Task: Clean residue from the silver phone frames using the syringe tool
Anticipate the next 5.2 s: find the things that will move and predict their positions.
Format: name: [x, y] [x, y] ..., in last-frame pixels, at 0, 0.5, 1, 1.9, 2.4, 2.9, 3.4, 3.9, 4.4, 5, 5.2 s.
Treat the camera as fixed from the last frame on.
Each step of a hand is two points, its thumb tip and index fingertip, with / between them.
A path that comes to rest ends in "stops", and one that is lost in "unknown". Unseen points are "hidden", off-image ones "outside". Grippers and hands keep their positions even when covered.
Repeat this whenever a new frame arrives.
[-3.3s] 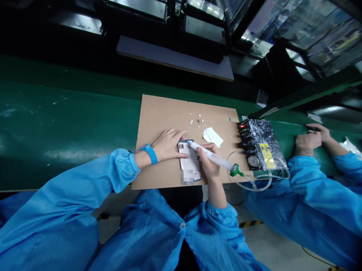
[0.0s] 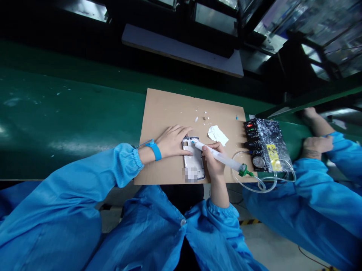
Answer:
syringe dispenser with green cap: [219, 157] [219, 157] [219, 157] [219, 156] [218, 155] [218, 155] [220, 156] [225, 158] [225, 158] [241, 167] [236, 165]
silver phone frame: [193, 158] [193, 158] [193, 158] [193, 158] [193, 158] [193, 158] [193, 158] [168, 102] [185, 75] stops
left hand: [191, 154]/[193, 131] [192, 154]/[193, 131] [192, 154]/[193, 131] [192, 154]/[193, 132] [191, 154]/[193, 132] [192, 154]/[193, 131] [191, 154]/[193, 131] [148, 91]/[138, 76] [155, 101]/[154, 103] [154, 102]/[152, 98] [154, 103]/[153, 99]
right hand: [202, 145]/[208, 150] [202, 145]/[207, 149] [202, 145]/[207, 149] [201, 144]/[206, 148] [201, 144]/[205, 148] [200, 144]/[206, 148] [204, 144]/[208, 148] [212, 143]/[212, 147] [212, 143]/[210, 148] [233, 151]/[232, 152] [225, 151]/[227, 150]

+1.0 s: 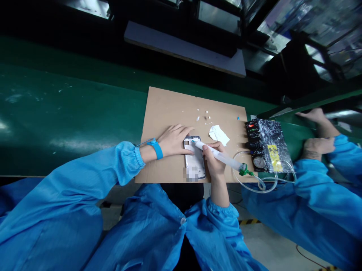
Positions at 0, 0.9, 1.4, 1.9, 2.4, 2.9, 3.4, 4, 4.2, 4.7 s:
syringe dispenser with green cap: [220, 157] [220, 156] [219, 155] [219, 155] [221, 155] [226, 157] [226, 158] [242, 167] [236, 165] [236, 167]
silver phone frame: [194, 157] [194, 157] [194, 158] [194, 157] [195, 158] [170, 101] [188, 73] stops
left hand: [192, 153]/[194, 131] [193, 153]/[195, 131] [192, 153]/[194, 131] [193, 153]/[195, 131] [192, 153]/[194, 130] [150, 90]/[140, 75] [156, 100]/[155, 102] [155, 101]/[153, 97] stops
right hand: [203, 144]/[208, 149] [203, 144]/[207, 148] [202, 144]/[206, 147] [202, 144]/[207, 148] [206, 143]/[209, 148] [213, 143]/[213, 147] [214, 143]/[211, 148] [235, 151]/[233, 152] [226, 151]/[228, 150] [225, 152]/[226, 152]

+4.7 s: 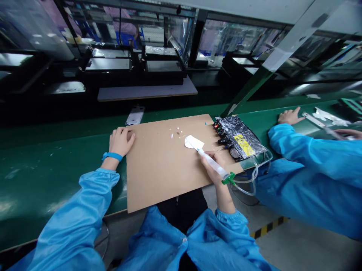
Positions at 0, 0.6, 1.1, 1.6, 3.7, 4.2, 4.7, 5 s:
syringe dispenser with green cap: [214, 164] [209, 165] [213, 164] [214, 163] [210, 162] [215, 161] [192, 163] [197, 162]
silver phone frame: hidden hidden outside [47, 126] hidden [170, 174] stops
left hand: [132, 135]/[131, 132] [130, 135]/[130, 131] [83, 135]/[83, 131] [58, 137]/[36, 131] unknown
right hand: [199, 155]/[203, 155] [199, 157]/[200, 155] [198, 155]/[203, 153] [199, 154]/[203, 153] [197, 153]/[201, 155] [201, 154]/[204, 153] [175, 159]/[179, 157] [179, 157]/[184, 159]

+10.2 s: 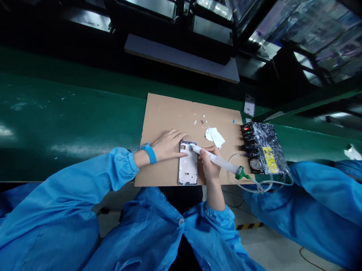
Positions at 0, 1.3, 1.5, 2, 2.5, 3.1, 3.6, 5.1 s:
syringe dispenser with green cap: [218, 160] [216, 161] [216, 160] [216, 160] [216, 160] [216, 160] [217, 160] [231, 172]
silver phone frame: [188, 163] [198, 164] [196, 164] [193, 164] [193, 163] [193, 163] [194, 163] [165, 67]
left hand: [187, 154]/[188, 137] [187, 154]/[187, 137] [186, 154]/[187, 137] [186, 154]/[187, 137] [186, 154]/[188, 137] [185, 154]/[187, 138] [186, 154]/[187, 138] [149, 100]/[145, 94]
right hand: [200, 148]/[204, 153] [199, 148]/[200, 154] [200, 148]/[201, 154] [199, 147]/[201, 153] [199, 147]/[200, 152] [199, 147]/[200, 152] [200, 147]/[201, 153] [220, 157]/[215, 159]

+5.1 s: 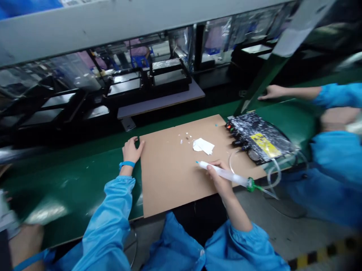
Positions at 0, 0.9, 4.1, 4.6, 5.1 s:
syringe dispenser with green cap: [225, 174] [227, 169] [221, 172] [214, 173] [221, 175]
right hand: [207, 164]/[209, 167] [212, 161]/[214, 157] [209, 164]/[211, 161] [202, 167]/[204, 161] [208, 167]/[207, 159]

